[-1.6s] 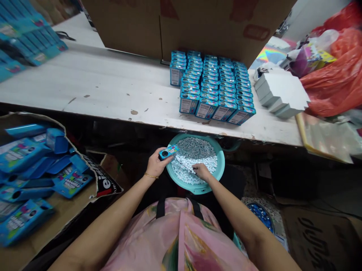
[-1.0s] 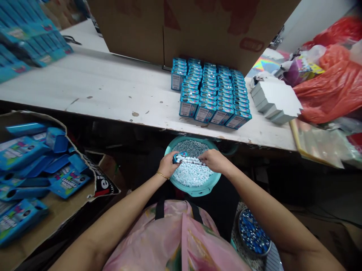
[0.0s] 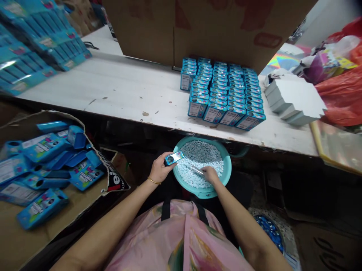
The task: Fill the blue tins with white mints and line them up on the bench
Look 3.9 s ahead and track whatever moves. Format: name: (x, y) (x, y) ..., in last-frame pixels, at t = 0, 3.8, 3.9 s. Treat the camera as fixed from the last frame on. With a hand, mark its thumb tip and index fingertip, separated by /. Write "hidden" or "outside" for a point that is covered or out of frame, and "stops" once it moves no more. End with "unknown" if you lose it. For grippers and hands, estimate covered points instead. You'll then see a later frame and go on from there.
blue mint tin: (174, 158) (185, 85) (185, 85)
left hand: (175, 163)/(174, 154) (165, 184)/(168, 169) (168, 182)/(170, 166)

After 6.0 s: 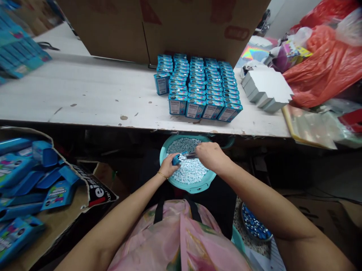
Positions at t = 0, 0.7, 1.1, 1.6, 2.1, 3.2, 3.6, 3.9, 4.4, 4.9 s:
blue mint tin: (177, 160) (164, 153) (171, 155) (175, 157) (163, 153) (174, 157) (168, 155) (165, 155) (171, 157) (172, 157)
long metal scoop: (190, 156) (180, 164) (190, 155) (185, 154) (180, 165) (184, 156) (187, 165) (181, 167) (186, 157) (187, 154)
left hand: (180, 165)/(180, 154) (167, 159)/(162, 150) (171, 161)/(170, 150) (175, 163)/(176, 152) (166, 160)/(161, 150) (173, 164)/(174, 153) (169, 162)/(166, 151) (168, 160)/(163, 151) (171, 163)/(171, 152) (172, 163)/(173, 152)
right hand: (200, 153)/(198, 154) (186, 167)/(182, 166) (203, 158)/(197, 157) (198, 152)/(195, 155) (186, 170)/(184, 170) (195, 155)/(192, 156) (196, 166)/(194, 166) (188, 171)/(184, 169) (201, 159)/(193, 159) (203, 154)/(198, 155)

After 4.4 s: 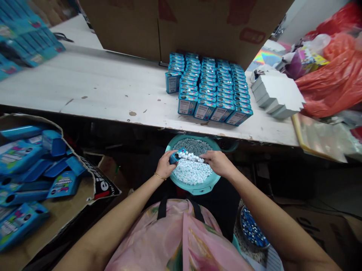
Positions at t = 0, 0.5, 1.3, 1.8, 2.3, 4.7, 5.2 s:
blue mint tin: (177, 157) (178, 157) (169, 154) (180, 158) (178, 158) (171, 88) (171, 88)
blue mint tin: (63, 184) (63, 184) (63, 184) (63, 184) (63, 184) (68, 188) (146, 196)
long metal scoop: (193, 158) (195, 155) (189, 166) (193, 159) (193, 160) (198, 170) (187, 170)
left hand: (177, 162)/(178, 151) (177, 162)/(180, 152) (171, 160)/(168, 150) (178, 163)/(181, 152) (177, 164)/(180, 153) (31, 211)/(55, 181) (146, 191)/(150, 184)
right hand: (208, 161)/(200, 161) (211, 156)/(206, 157) (200, 172)/(195, 170) (205, 159)/(200, 161) (208, 160)/(202, 161) (200, 170)/(199, 170) (193, 174)/(189, 174)

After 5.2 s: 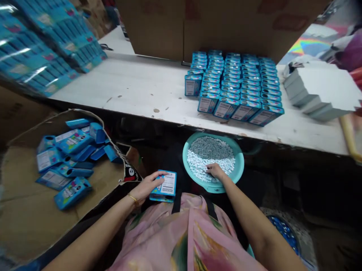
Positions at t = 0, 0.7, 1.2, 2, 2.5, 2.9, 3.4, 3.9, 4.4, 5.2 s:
blue mint tin: (164, 185) (149, 203) (192, 154) (202, 151) (193, 146) (194, 144) (201, 153) (194, 149) (191, 143) (199, 152)
long metal scoop: (203, 167) (207, 166) (219, 155) (223, 151) (202, 164) (216, 159) (215, 154) (213, 158) (204, 164) (213, 153)
left hand: (165, 180)/(169, 174) (154, 206)/(164, 195) (192, 158)/(191, 149) (200, 156)/(198, 147) (192, 150)/(188, 143) (193, 149)/(191, 141) (201, 157)/(202, 149) (193, 153)/(191, 144) (191, 148)/(187, 140) (197, 156)/(198, 147)
right hand: (208, 172)/(205, 171) (217, 172)/(214, 171) (234, 163)/(228, 162) (240, 155)/(233, 155) (208, 170)/(203, 168) (229, 166)/(221, 163) (227, 154)/(221, 153) (224, 163)/(220, 163) (216, 170)/(211, 168) (229, 153)/(223, 154)

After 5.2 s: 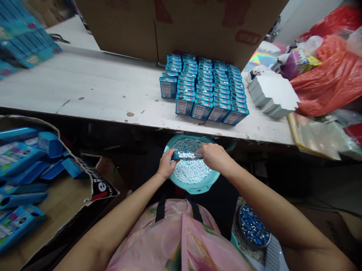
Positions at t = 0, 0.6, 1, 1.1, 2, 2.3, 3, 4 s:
blue mint tin: (180, 155) (175, 152) (172, 148) (171, 148) (180, 154) (175, 154) (173, 149) (177, 158)
long metal scoop: (192, 156) (198, 156) (184, 169) (186, 169) (192, 153) (201, 156) (196, 166) (191, 158)
left hand: (178, 160)/(178, 151) (174, 157)/(171, 148) (171, 154)/(167, 146) (171, 154)/(167, 146) (178, 158)/(178, 150) (172, 159)/(171, 150) (170, 156)/(169, 145) (175, 163)/(176, 154)
right hand: (207, 154)/(202, 155) (209, 160)/(205, 160) (193, 174)/(188, 172) (197, 173)/(191, 171) (202, 151)/(197, 150) (215, 157)/(208, 158) (207, 169)/(202, 167) (203, 158)/(198, 161)

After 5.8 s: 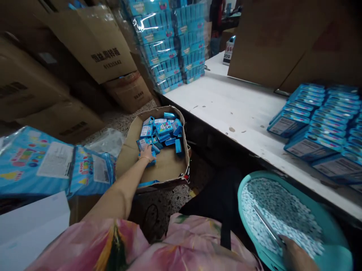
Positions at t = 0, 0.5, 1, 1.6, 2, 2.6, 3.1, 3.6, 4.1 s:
blue mint tin: (147, 184) (147, 184) (180, 149) (243, 174) (257, 188) (256, 188) (248, 177) (254, 185) (257, 190)
blue mint tin: (148, 157) (153, 158) (160, 160) stops
long metal scoop: (268, 226) (277, 218) (286, 210) (287, 214) (313, 221) (319, 220) (264, 209) (305, 216) (316, 219)

